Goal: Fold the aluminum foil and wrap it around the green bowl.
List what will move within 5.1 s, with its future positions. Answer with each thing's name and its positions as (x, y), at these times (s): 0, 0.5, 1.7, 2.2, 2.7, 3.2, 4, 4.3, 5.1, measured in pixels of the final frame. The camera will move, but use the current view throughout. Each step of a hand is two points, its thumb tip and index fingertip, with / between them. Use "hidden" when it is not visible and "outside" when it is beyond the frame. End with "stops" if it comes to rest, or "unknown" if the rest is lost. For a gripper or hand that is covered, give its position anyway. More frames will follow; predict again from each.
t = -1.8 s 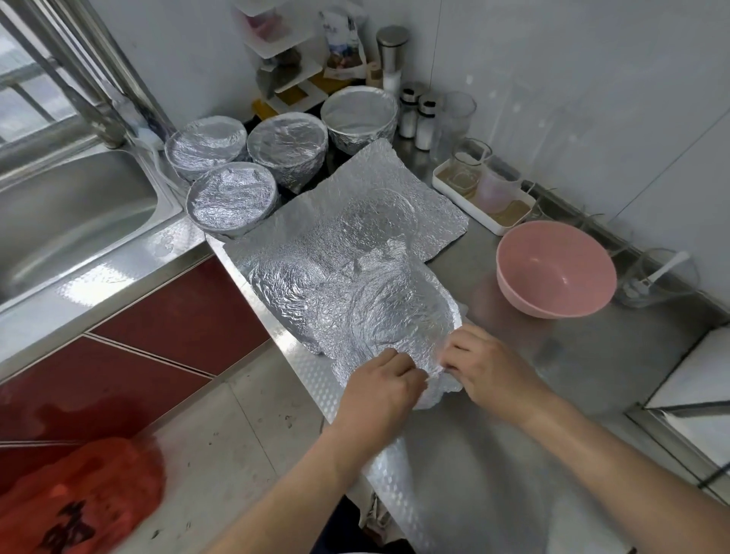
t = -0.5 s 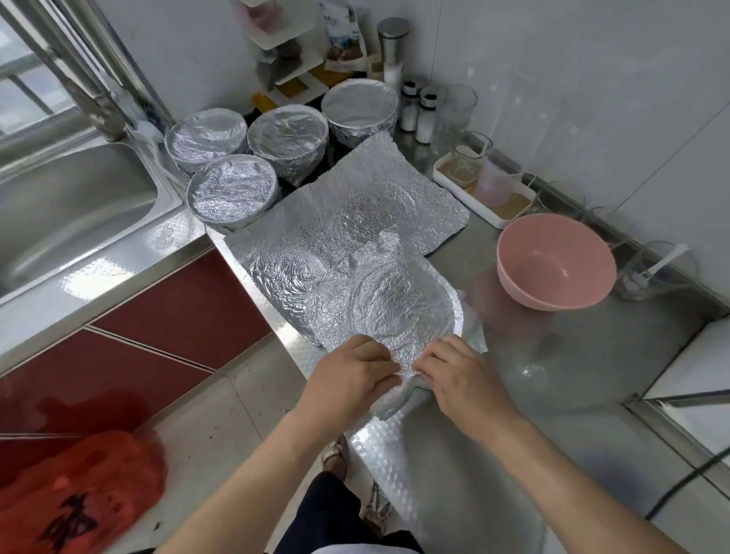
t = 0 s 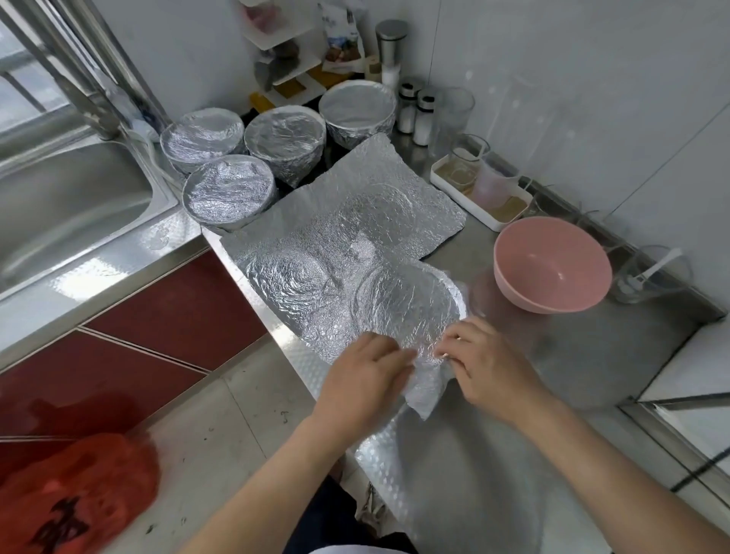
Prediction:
left hand: (409, 367)/(410, 356) (313, 318)/(308, 310) (313, 321)/(308, 332) (417, 371)/(412, 368) (420, 378)/(419, 374) (428, 372)/(419, 373) (430, 344)/(425, 328) (409, 361)/(409, 316) (423, 376)/(409, 388)
right hand: (455, 359)/(440, 357) (422, 375)/(428, 367) (425, 369)/(432, 365) (427, 368)/(431, 363) (451, 361)/(448, 356) (429, 367)/(431, 368) (468, 346)/(449, 333) (412, 360)/(415, 326) (453, 371)/(445, 380)

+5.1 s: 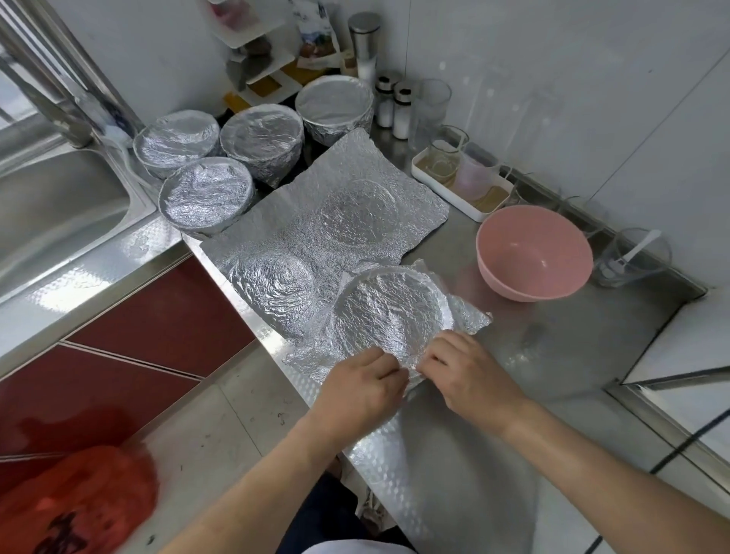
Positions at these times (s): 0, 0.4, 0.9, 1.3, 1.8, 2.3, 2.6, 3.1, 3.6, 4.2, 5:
foil-covered bowl: (391, 319) (396, 316) (389, 317) (384, 317) (391, 313) (390, 311) (404, 309) (405, 310) (412, 309) (417, 312) (361, 305)
left hand: (409, 372)/(396, 384) (434, 362)/(431, 360) (388, 373)/(381, 367) (393, 382)/(388, 376) (389, 372)/(385, 356) (391, 365)/(384, 366) (399, 362)/(397, 359) (371, 358)/(378, 347) (375, 358)/(381, 357) (383, 362)/(386, 360) (359, 362)/(363, 374)
right hand: (439, 365)/(432, 374) (436, 350)/(426, 333) (399, 387)/(398, 371) (405, 374)/(411, 379) (401, 379)/(402, 364) (397, 375)/(399, 377) (412, 375)/(415, 373) (378, 382)/(388, 371) (391, 367)/(397, 373) (413, 379)/(415, 379) (403, 342)/(400, 349)

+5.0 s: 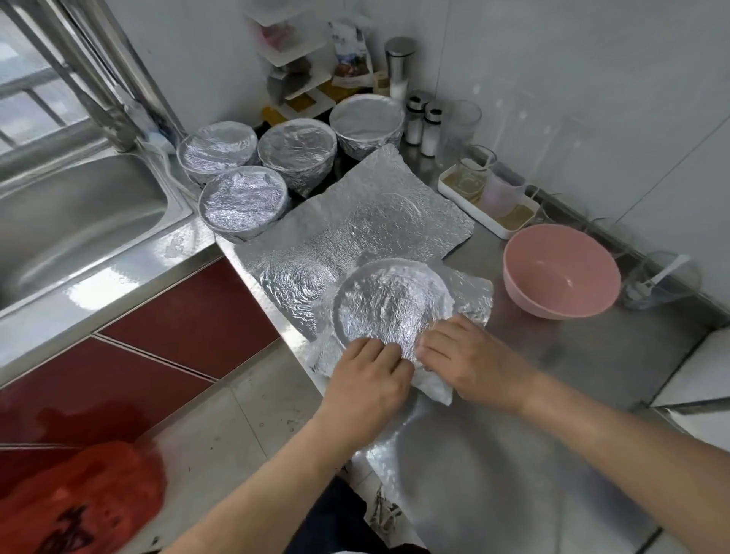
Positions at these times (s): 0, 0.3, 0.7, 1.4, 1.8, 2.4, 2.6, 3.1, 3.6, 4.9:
foil-covered bowl: (392, 312) (398, 315) (397, 316) (397, 323) (401, 339) (401, 346) (400, 345) (401, 345) (398, 346) (400, 353)
left hand: (390, 366)/(393, 379) (427, 372)/(429, 368) (434, 363)/(423, 367) (398, 272)/(402, 263) (399, 281)/(398, 280) (404, 285)/(405, 283) (401, 283)/(405, 264) (395, 282)/(407, 270) (391, 285)/(390, 296) (396, 285)/(400, 273)
right hand: (431, 350)/(428, 357) (448, 345)/(441, 341) (455, 335)/(455, 337) (442, 298)/(438, 295) (435, 297)/(431, 293) (421, 293)/(415, 290) (417, 287)/(416, 281) (423, 281)/(420, 294) (415, 285)/(414, 282) (469, 293)/(459, 289)

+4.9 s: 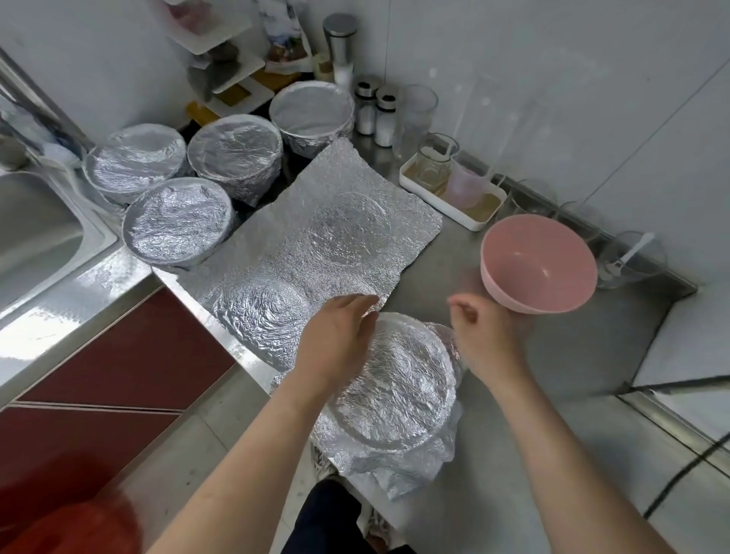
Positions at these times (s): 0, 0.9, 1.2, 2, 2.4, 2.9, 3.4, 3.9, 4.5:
foil-covered bowl: (391, 382) (400, 398) (401, 399) (405, 402) (412, 386) (417, 392) (413, 382) (414, 378) (418, 386)
left hand: (376, 306)/(379, 290) (418, 329)/(415, 332) (409, 325)/(409, 326) (403, 324)/(402, 331) (387, 314)/(388, 335) (389, 323)/(389, 349) (362, 328)/(372, 350) (369, 316)/(368, 310) (382, 321)/(389, 326)
right hand: (455, 303)/(443, 298) (434, 325)/(444, 348) (418, 324)/(411, 328) (416, 329)/(418, 348) (406, 313)/(402, 321) (410, 317)/(408, 325) (415, 309)/(409, 291) (441, 315)/(432, 306) (432, 312)/(427, 315)

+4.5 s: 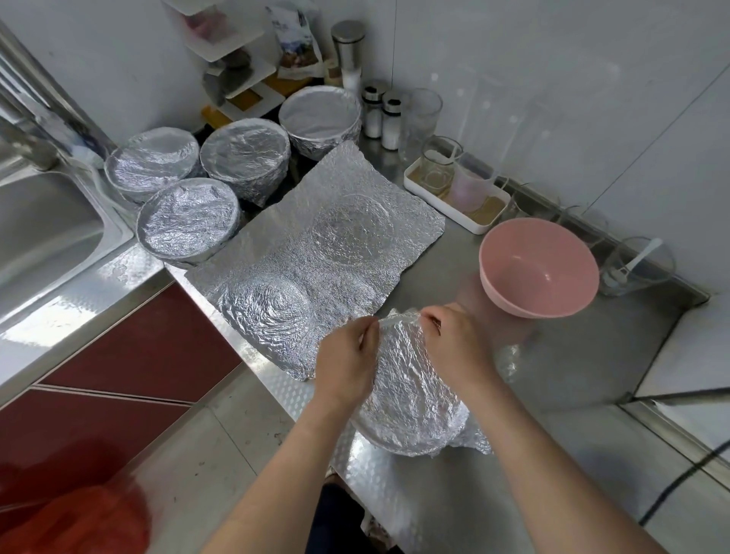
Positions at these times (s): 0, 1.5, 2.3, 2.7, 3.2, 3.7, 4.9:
foil-covered bowl: (408, 385) (411, 404) (408, 403) (408, 406) (411, 403) (412, 407) (416, 412)
left hand: (374, 319)/(382, 324) (391, 332)/(396, 331) (362, 343)/(373, 357) (348, 363)/(367, 360) (357, 342)/(367, 341) (358, 350)/(362, 342) (384, 350)/(394, 336)
right hand: (425, 312)/(421, 315) (402, 329)/(399, 335) (430, 337)/(420, 329) (395, 331)/(384, 319) (479, 350)/(473, 367) (454, 355)/(450, 354) (416, 334)/(412, 338)

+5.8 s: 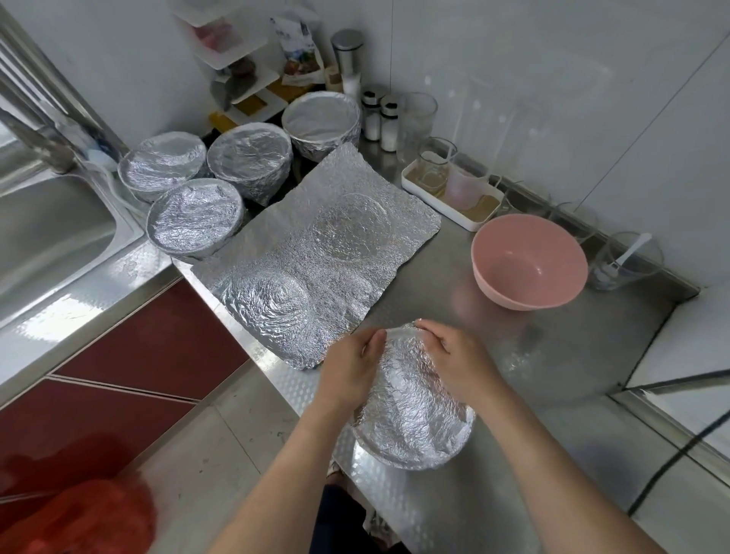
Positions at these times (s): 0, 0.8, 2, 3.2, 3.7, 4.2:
foil-covered bowl: (412, 397) (413, 380) (417, 385) (423, 396) (416, 384) (414, 383)
left hand: (385, 330)/(391, 347) (354, 344)/(354, 329) (370, 331)/(373, 319) (390, 324)/(397, 326) (371, 320)/(385, 332) (372, 325)/(373, 353)
right hand: (423, 328)/(414, 323) (457, 333)/(453, 319) (419, 315)/(412, 311) (395, 324)/(402, 337) (430, 320)/(417, 315) (431, 319)/(429, 340)

